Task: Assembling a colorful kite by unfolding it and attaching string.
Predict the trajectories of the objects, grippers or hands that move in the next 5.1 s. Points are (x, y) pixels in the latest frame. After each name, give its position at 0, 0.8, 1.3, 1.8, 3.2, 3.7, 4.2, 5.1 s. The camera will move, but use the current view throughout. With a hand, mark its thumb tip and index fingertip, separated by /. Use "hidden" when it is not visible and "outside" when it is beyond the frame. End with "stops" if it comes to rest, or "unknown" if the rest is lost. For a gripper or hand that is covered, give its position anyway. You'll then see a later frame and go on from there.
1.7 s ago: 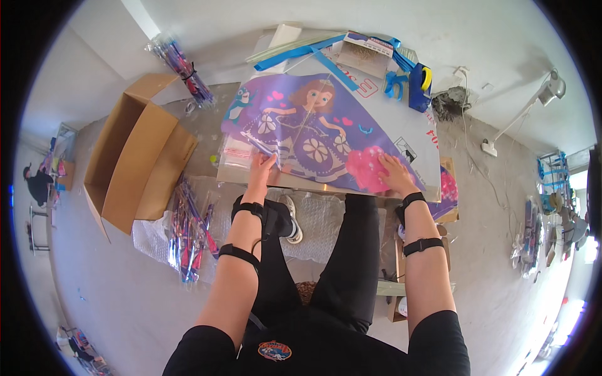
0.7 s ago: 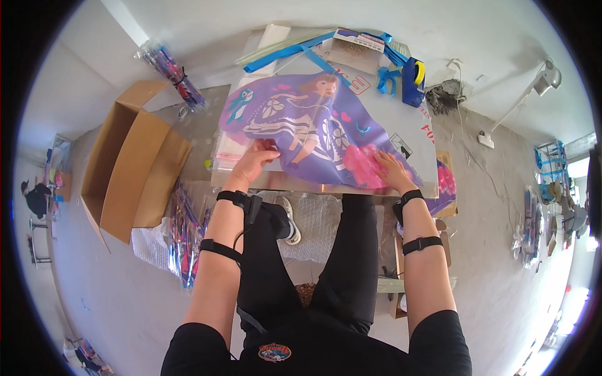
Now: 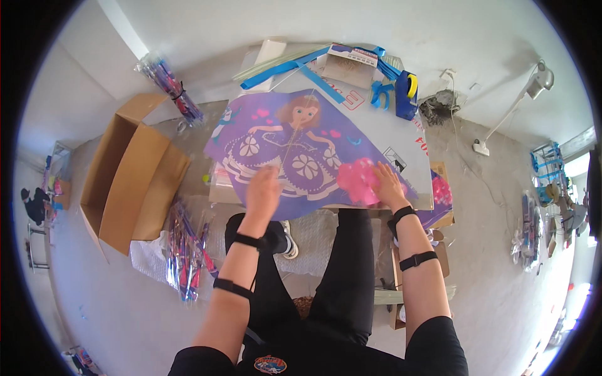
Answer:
thin white kite rod: hidden hidden hidden hidden hidden (347, 68) (358, 56) (349, 169)
left hand: (276, 184)/(272, 163) (303, 181)/(298, 164) (304, 185)/(299, 167) (303, 185)/(299, 167) (302, 187)/(298, 168) (302, 186)/(298, 168) (303, 185)/(299, 167) (302, 180)/(298, 162)
right hand: (370, 186)/(372, 166) (373, 138)/(375, 132) (362, 106)/(361, 102) (383, 123)/(382, 123) (370, 83)/(369, 83) (377, 86)/(376, 87) (380, 61)/(380, 61) (363, 188)/(363, 186)

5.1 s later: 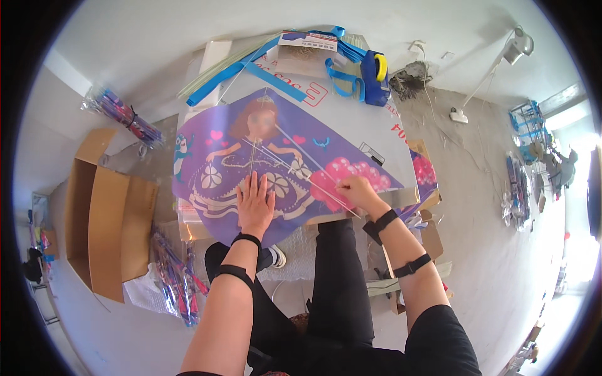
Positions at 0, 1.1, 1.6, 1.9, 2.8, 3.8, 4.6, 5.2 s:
thin white kite rod: (322, 172) (352, 153) (357, 149) (358, 151) (362, 150) (360, 147) (363, 151) (366, 151)
left hand: (272, 195)/(263, 175) (347, 165)/(349, 159) (338, 153)/(338, 150) stops
right hand: (340, 191)/(339, 188) (369, 175)/(369, 173) (377, 179)/(377, 178) (377, 180)/(379, 179) (378, 179)/(381, 178) (378, 178)/(381, 178) (390, 182)/(392, 181) (391, 189)/(393, 187)

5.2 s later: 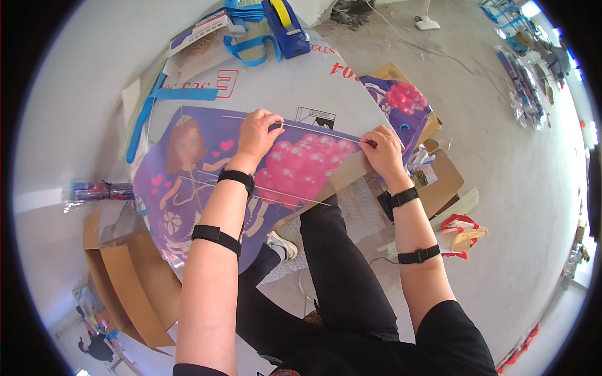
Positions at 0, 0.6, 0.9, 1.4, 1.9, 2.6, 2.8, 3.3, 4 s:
thin white kite rod: (271, 191) (271, 191) (271, 191) (271, 191) (271, 191) (271, 191) (270, 183) (263, 179) (308, 115)
left hand: (282, 130)/(280, 122) (284, 131)/(282, 123) (284, 131)/(282, 123) (281, 130)/(280, 121) (284, 130)/(282, 123) (242, 159)/(240, 154) (245, 176)/(243, 169) (241, 176)/(237, 175) (311, 126)/(314, 124)
right hand: (364, 145)/(366, 141) (365, 144)/(366, 142) (366, 145)/(368, 142) (364, 144)/(367, 141) (365, 144)/(367, 141) (369, 134)/(371, 131) (380, 129)/(381, 127) (377, 86)/(377, 85) (306, 29)/(309, 33)

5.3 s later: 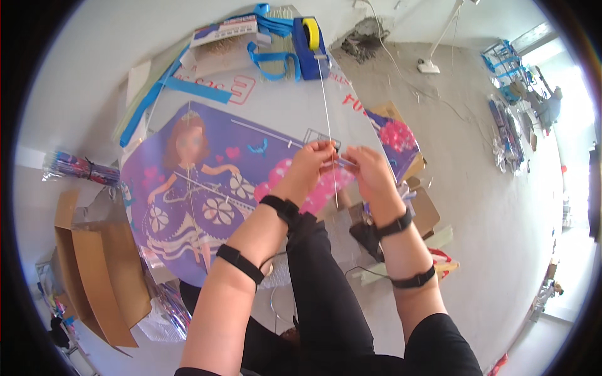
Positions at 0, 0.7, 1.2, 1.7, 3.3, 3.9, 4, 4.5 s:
thin white kite rod: (331, 141) (318, 149) (204, 175) (315, 72) (214, 175) (207, 171) stops
long strip of clear tape: (334, 118) (334, 159) (330, 154) (332, 148) (298, 159) (292, 145) stops
left hand: (332, 147)/(334, 145) (318, 153)/(320, 153) (206, 181)/(200, 178) (312, 69)/(311, 77) (219, 111)/(213, 107) (210, 112)/(208, 111) (212, 112)/(210, 111) (215, 110)/(214, 110)
right hand: (350, 150)/(348, 152) (357, 208)/(352, 212) (354, 207)/(351, 211) (361, 214)/(357, 217) (367, 208)/(370, 204) (369, 181)/(368, 179) (368, 178)/(367, 176) (365, 176)/(366, 176)

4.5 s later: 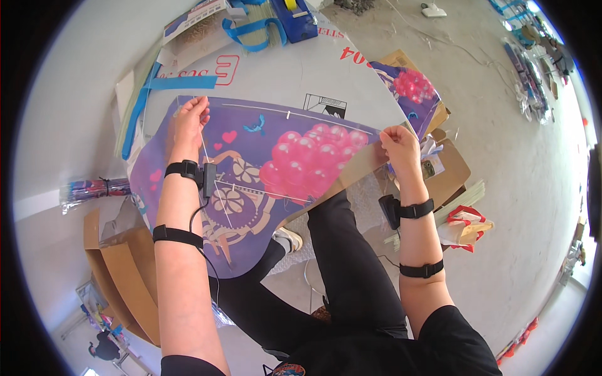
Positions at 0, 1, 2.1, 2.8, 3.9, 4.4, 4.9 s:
thin white kite rod: (208, 160) (209, 167) (214, 166) (213, 166) (216, 168) stops
left hand: (205, 97)/(205, 97) (213, 101)/(210, 97) (218, 102)/(212, 98) (220, 102)/(212, 98) (223, 102)/(211, 100) (239, 138)/(232, 134) (271, 179)/(255, 163)
right hand: (382, 135)/(383, 136) (380, 137)/(388, 131) (381, 136)/(390, 133) (378, 136)/(390, 131) (377, 135)/(391, 131) (387, 131)/(392, 133) (377, 129)/(372, 121)

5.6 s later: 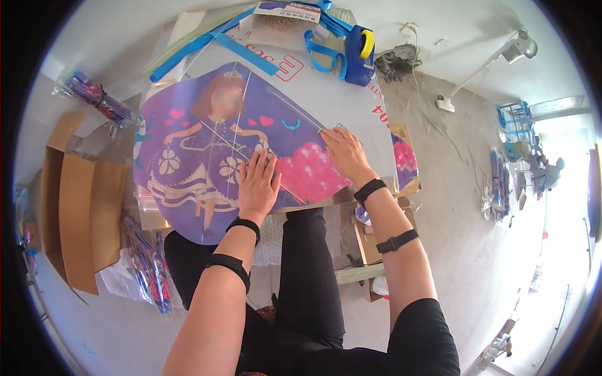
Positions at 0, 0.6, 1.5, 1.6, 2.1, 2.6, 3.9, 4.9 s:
right hand: (331, 149)/(324, 135) (347, 162)/(340, 149) (329, 143)/(322, 131) (328, 142)/(321, 130) (318, 135)/(314, 124) (274, 104)/(271, 92) (370, 74)/(371, 76) (328, 136)/(327, 136)

